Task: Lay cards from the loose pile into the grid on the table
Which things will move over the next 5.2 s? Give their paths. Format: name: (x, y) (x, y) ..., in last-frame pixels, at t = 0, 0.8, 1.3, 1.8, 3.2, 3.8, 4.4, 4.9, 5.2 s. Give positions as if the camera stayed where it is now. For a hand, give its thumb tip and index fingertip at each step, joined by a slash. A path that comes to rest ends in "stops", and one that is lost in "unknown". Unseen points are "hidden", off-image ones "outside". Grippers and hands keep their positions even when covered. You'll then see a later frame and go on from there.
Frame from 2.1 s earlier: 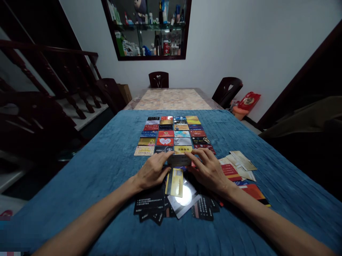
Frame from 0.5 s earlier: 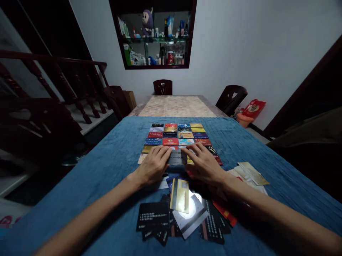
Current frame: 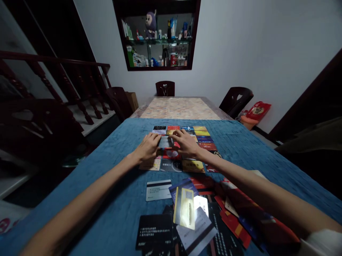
silver-grey card: (166, 142) (161, 131) (160, 131) (159, 132) (161, 135) stops
left hand: (158, 147)/(163, 139) (156, 134)/(159, 130) (155, 134)/(158, 132) (156, 134)/(158, 133) (165, 159)/(169, 158) (176, 177)/(179, 180) (179, 187)/(180, 190) (184, 208)/(181, 200) (188, 214)/(183, 201)
right hand: (174, 146)/(168, 138) (166, 132)/(163, 130) (166, 133)/(163, 131) (165, 133)/(163, 133) (179, 156)/(175, 153) (191, 195)/(178, 190) (195, 209)/(185, 194) (194, 214)/(188, 193) (193, 210)/(195, 203)

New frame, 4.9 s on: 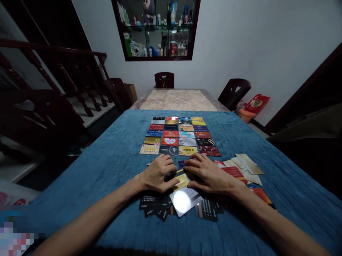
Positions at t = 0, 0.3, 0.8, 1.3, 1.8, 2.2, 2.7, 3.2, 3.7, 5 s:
gold card: (180, 180) (179, 178) (181, 173) (182, 166) (182, 165) (182, 165) (183, 170) (180, 166) (177, 164) (183, 164)
left hand: (179, 181)/(176, 176) (181, 185)/(177, 177) (171, 174)/(176, 174) (170, 170)/(180, 166) (170, 169)/(179, 164) (172, 169)/(178, 168) (177, 171)/(183, 172) (178, 169)/(183, 169) (176, 167)/(181, 164) (172, 167)/(180, 155)
right hand: (186, 186)/(182, 171) (185, 182)/(188, 179) (187, 174)/(188, 173) (192, 168)/(186, 165) (192, 167)/(187, 164) (192, 165)/(190, 167) (191, 169)/(186, 170) (187, 169)/(184, 166) (191, 164)/(187, 166) (194, 160)/(189, 161)

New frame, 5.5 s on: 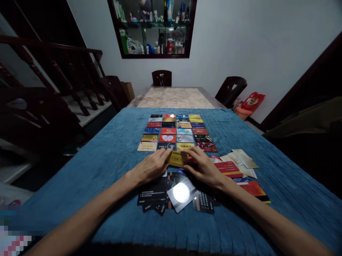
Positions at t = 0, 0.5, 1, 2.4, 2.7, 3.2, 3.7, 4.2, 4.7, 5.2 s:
gold card: (178, 159) (178, 160) (177, 166) (143, 158) stops
left hand: (167, 161)/(174, 151) (169, 165)/(175, 153) (167, 171)/(173, 157) (136, 163)/(139, 155) (136, 163)/(140, 156) (137, 162)/(141, 157) (137, 162)/(141, 156) (136, 162)/(141, 158) (141, 175)/(147, 168) (142, 184)/(149, 175)
right hand: (185, 165)/(179, 153) (187, 166)/(178, 153) (185, 169)/(174, 156) (151, 163)/(152, 158) (151, 163)/(152, 159) (150, 163)/(152, 160) (151, 162)/(153, 160) (152, 160)/(152, 156) (158, 164)/(156, 160) (154, 194)/(155, 176)

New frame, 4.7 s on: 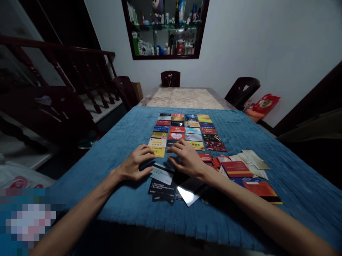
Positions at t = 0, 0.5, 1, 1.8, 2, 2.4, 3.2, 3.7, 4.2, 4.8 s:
silver-grey card with magnetic stripe: (162, 174) (161, 174) (162, 176) (163, 163) (164, 163) (164, 163) (170, 160) (173, 159) (166, 163) (165, 161)
left hand: (152, 167)/(158, 161) (154, 175)/(160, 167) (155, 179)/(163, 169) (154, 162)/(160, 162) (153, 161)/(160, 158) (153, 160)/(157, 160) (157, 162)/(160, 162) (156, 161)/(160, 159) (159, 166)/(163, 161) (155, 160)/(160, 157)
right hand: (168, 157)/(166, 154) (164, 185)/(165, 169) (165, 189)/(165, 173) (172, 165)/(170, 166) (174, 161)/(171, 162) (172, 164)/(170, 161) (177, 161)/(174, 164) (176, 159)/(173, 159) (173, 165)/(166, 160) (174, 163)/(168, 156)

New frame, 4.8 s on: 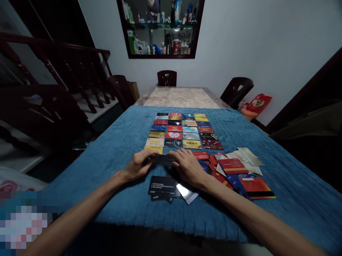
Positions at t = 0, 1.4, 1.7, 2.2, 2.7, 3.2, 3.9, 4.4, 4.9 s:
silver-grey card with magnetic stripe: (163, 160) (165, 158) (164, 158) (165, 158) (163, 151) (162, 135) (162, 117) stops
left hand: (154, 159)/(158, 156) (154, 163)/(160, 149) (155, 164)/(161, 148) (156, 163)/(162, 149) (155, 158)/(161, 143) (155, 141)/(160, 130) (157, 121)/(159, 116) stops
right hand: (173, 162)/(166, 155) (173, 167)/(168, 150) (174, 166)/(169, 151) (174, 165)/(169, 150) (174, 157)/(169, 145) (171, 142)/(168, 133) (169, 120)/(166, 117) (167, 118)/(165, 116) (167, 120)/(166, 119)

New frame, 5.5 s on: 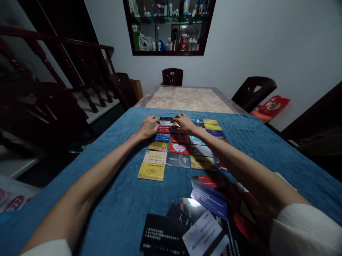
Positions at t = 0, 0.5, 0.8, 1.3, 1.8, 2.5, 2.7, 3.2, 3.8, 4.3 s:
dark blue card: (209, 198) (209, 198) (209, 198) (209, 198) (211, 204) (213, 201) (214, 195) (207, 189) (215, 183) (212, 178)
left hand: (158, 125)/(161, 125) (172, 146)/(174, 148) (195, 180)/(199, 176) (209, 205)/(211, 188) (210, 216)/(213, 193) (210, 203)/(203, 196) (206, 195)/(203, 193) (194, 188)/(205, 186) (203, 187)/(211, 183) (204, 189)/(208, 187)
right hand: (175, 127)/(170, 123) (181, 140)/(177, 137) (197, 163)/(192, 160) (211, 182)/(204, 179) (216, 189)/(212, 189) (220, 198)/(213, 198) (218, 217)/(211, 199) (217, 193)/(211, 191) (221, 192)/(216, 191) (227, 184)/(222, 182)

